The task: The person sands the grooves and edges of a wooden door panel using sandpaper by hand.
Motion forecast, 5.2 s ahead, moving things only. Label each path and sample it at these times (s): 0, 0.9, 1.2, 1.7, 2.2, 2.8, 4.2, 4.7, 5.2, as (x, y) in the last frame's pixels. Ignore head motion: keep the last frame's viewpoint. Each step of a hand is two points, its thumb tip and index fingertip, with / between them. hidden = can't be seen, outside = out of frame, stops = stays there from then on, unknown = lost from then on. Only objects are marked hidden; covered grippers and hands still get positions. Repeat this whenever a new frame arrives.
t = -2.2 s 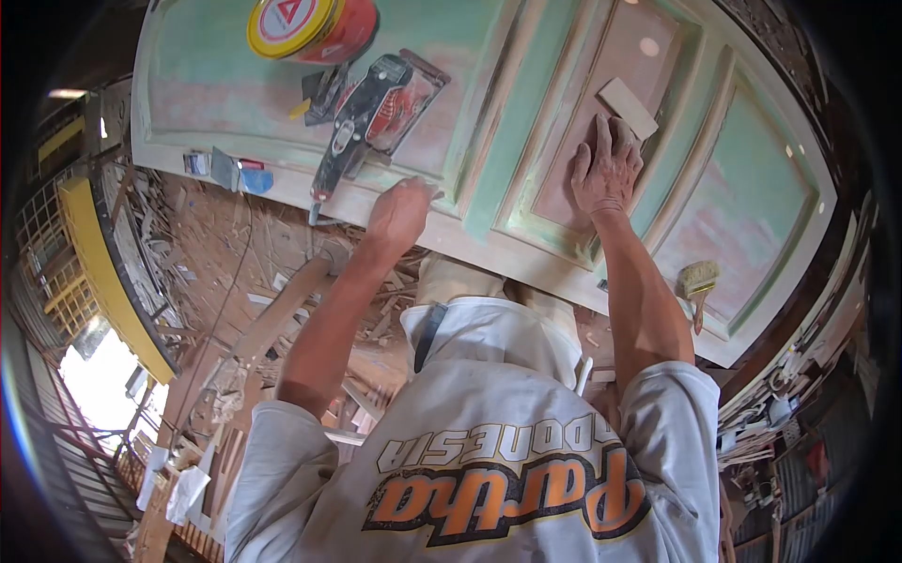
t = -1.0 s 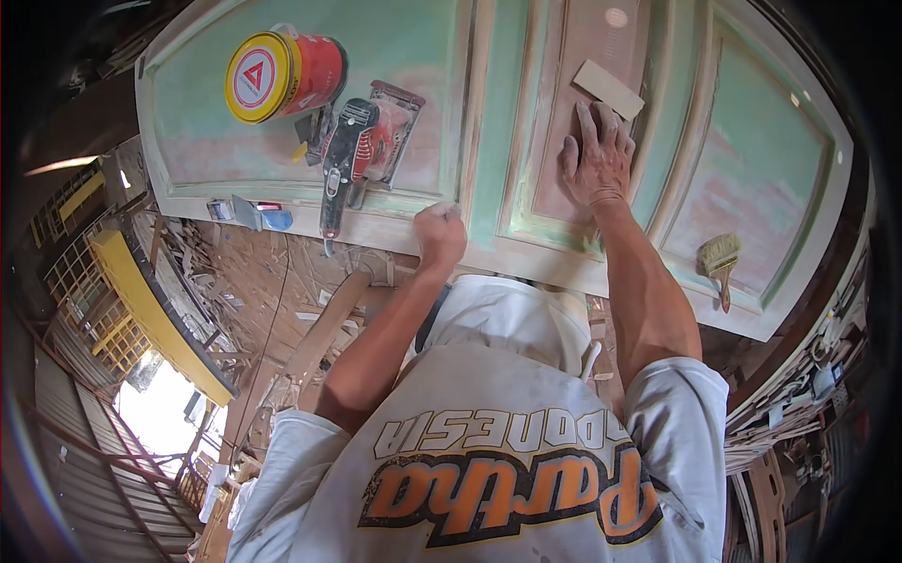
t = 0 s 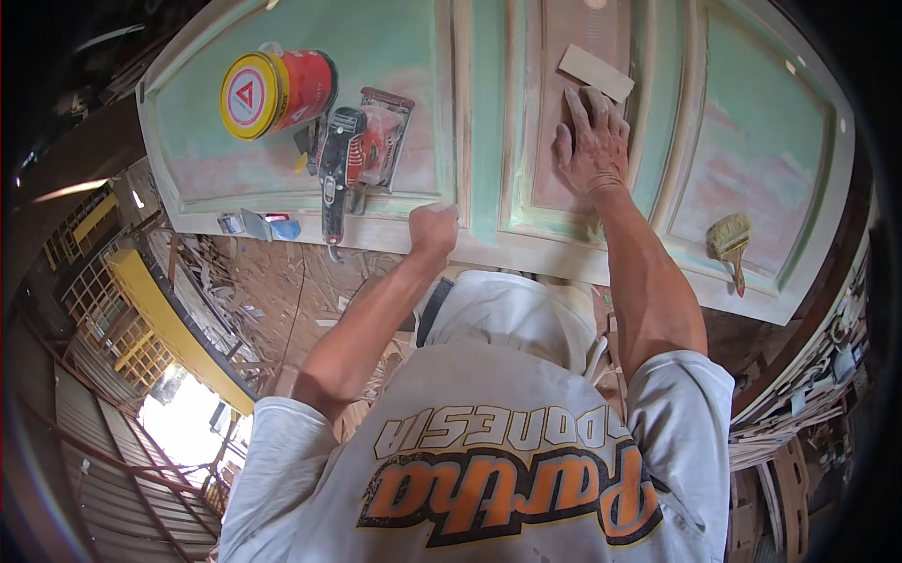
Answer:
left hand: (456, 215)/(460, 219) (450, 216)/(443, 216) (450, 202)/(454, 207) (430, 225)/(431, 220) (450, 210)/(452, 217) (443, 220)/(440, 220) (442, 218)/(445, 217) (437, 226)/(439, 221) (445, 217)/(446, 212)
right hand: (565, 130)/(569, 91) (566, 129)/(572, 91) (567, 128)/(573, 90) (568, 128)/(572, 89) (568, 130)/(572, 92) (569, 128)/(573, 91) (565, 130)/(571, 94) (565, 131)/(571, 95) (506, 251)/(519, 212)

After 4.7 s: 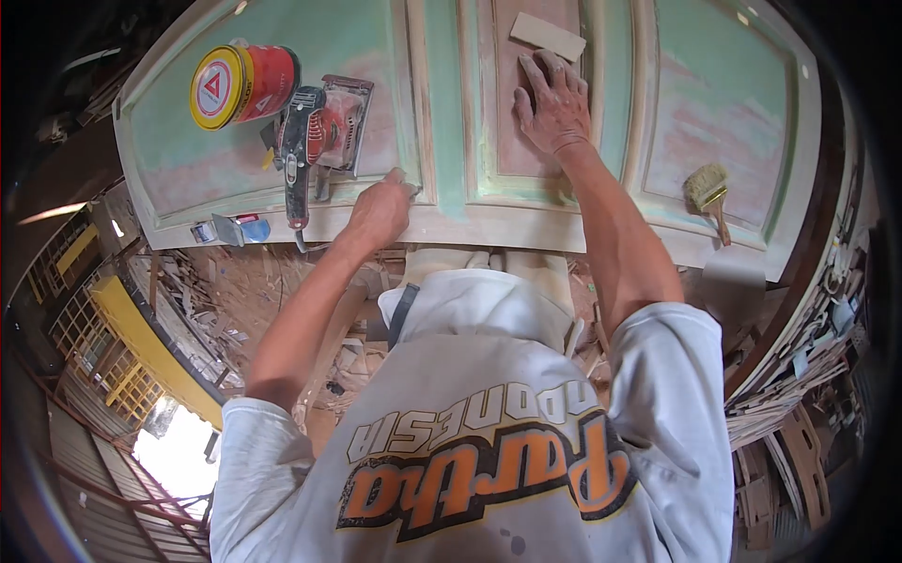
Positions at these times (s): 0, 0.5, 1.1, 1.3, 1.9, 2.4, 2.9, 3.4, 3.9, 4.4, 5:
small folded dark sandpaper: (413, 189) (413, 189) (404, 170) (409, 185) (421, 179) (419, 184) (412, 177) (416, 177) (414, 185) (419, 176) (424, 178)
left hand: (402, 203)/(405, 199) (411, 194)/(411, 190) (390, 194)/(392, 190) (399, 202)/(400, 192) (406, 197)/(408, 185) (411, 198)/(412, 194) (409, 186)/(404, 192) (410, 196)/(409, 193) (410, 175)/(411, 178) (409, 188)/(401, 190) (408, 195)/(405, 194)
right hand: (522, 92)/(524, 56) (476, 219)/(485, 178) (584, 273)/(612, 253) (589, 302)/(618, 287) (582, 314)/(605, 301) (575, 339)/(589, 334) (615, 319)/(624, 316) (594, 317)/(600, 313) (591, 327)/(593, 325) (623, 320)/(628, 316) (595, 319)/(601, 315)

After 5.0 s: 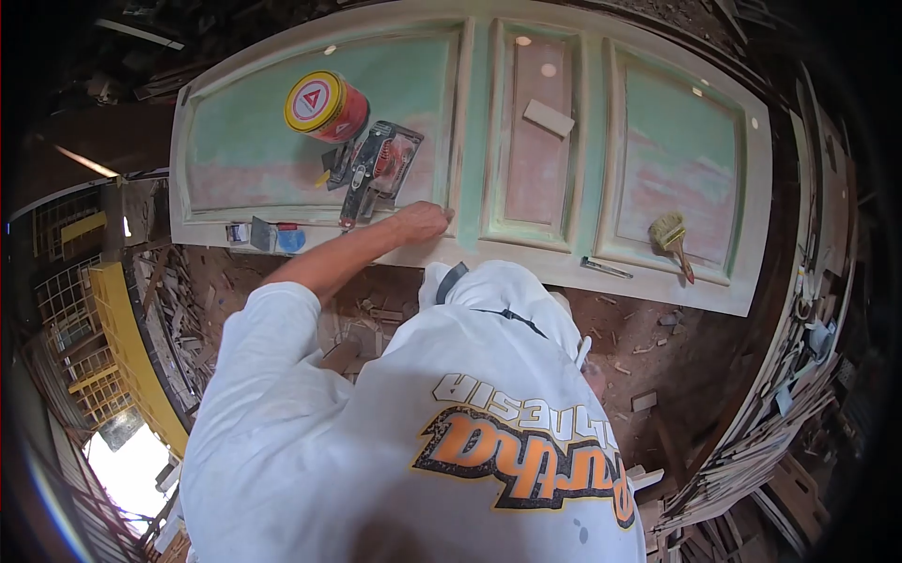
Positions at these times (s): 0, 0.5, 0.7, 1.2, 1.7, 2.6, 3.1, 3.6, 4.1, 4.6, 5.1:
left hand: (435, 226)/(432, 227) (437, 217)/(442, 220) (436, 222)/(439, 221) (437, 221)/(440, 220) (436, 229)/(433, 228) (440, 208)/(439, 210) (438, 225)/(434, 223) (438, 225)/(435, 225) (441, 220)/(439, 222) (433, 226)/(430, 224) (448, 244)/(436, 238)
right hand: (579, 360)/(584, 360) (567, 367)/(569, 362) (562, 374)/(564, 372) (600, 351)/(606, 348) (581, 363)/(584, 358) (569, 367)/(572, 364) (596, 333)/(605, 330) (562, 360)/(565, 357) (606, 324)/(613, 320) (577, 343)/(584, 340) (578, 334)/(579, 331)

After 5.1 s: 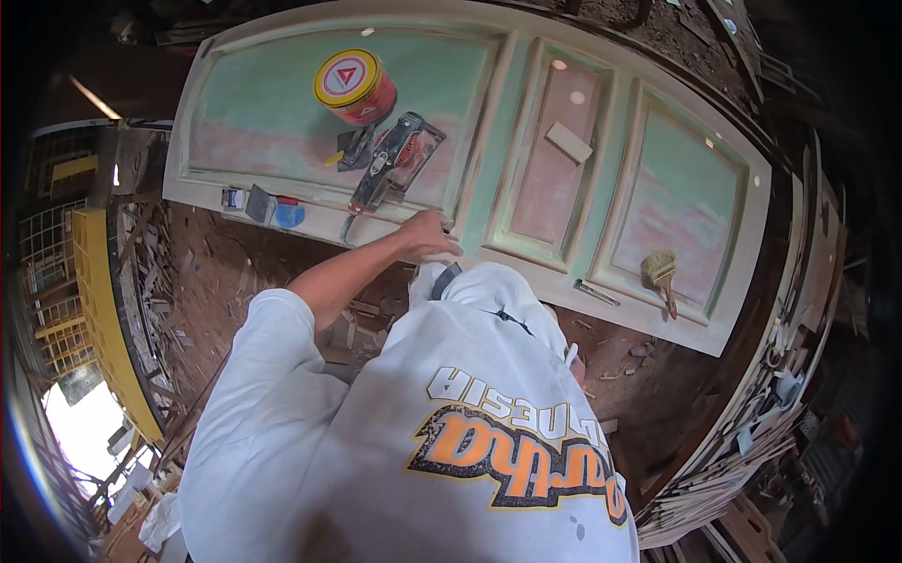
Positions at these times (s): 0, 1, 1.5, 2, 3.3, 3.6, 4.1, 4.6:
small folded dark sandpaper: (448, 231) (451, 222) (451, 229) (440, 227) (459, 258) (452, 262) (433, 246) (444, 222)
left hand: (454, 246)/(441, 238) (453, 230)/(446, 232) (454, 232)/(447, 236) (446, 233)/(439, 236) (444, 264)/(444, 243) (448, 270)/(441, 253) (427, 259)/(427, 251) (393, 235)/(390, 229)
right hand: (561, 352)/(561, 349) (579, 319)/(588, 316) (570, 338)/(578, 335) (571, 311)/(579, 308) (456, 270)/(456, 253) (448, 272)/(444, 259) (441, 254)/(433, 250) (445, 227)/(450, 225)

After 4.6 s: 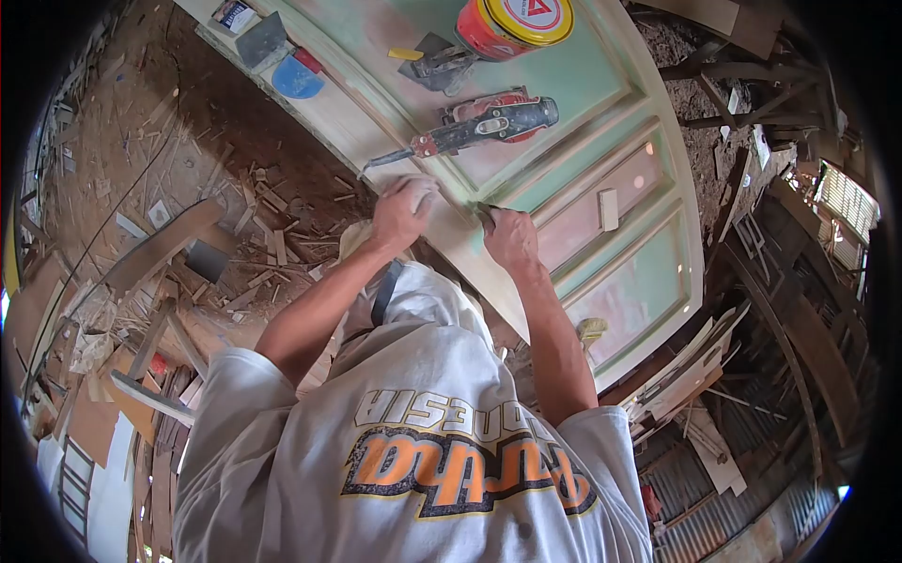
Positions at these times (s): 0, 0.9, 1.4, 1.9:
small folded dark sandpaper: (485, 214) (487, 226) (484, 244) (496, 283)
left hand: (431, 197)/(432, 188) (470, 215)/(475, 213) (473, 244)/(484, 227) (487, 272)/(491, 264)
right hand: (485, 221)/(487, 220) (483, 230)/(488, 217) (491, 248)/(488, 236) (503, 287)/(503, 276)

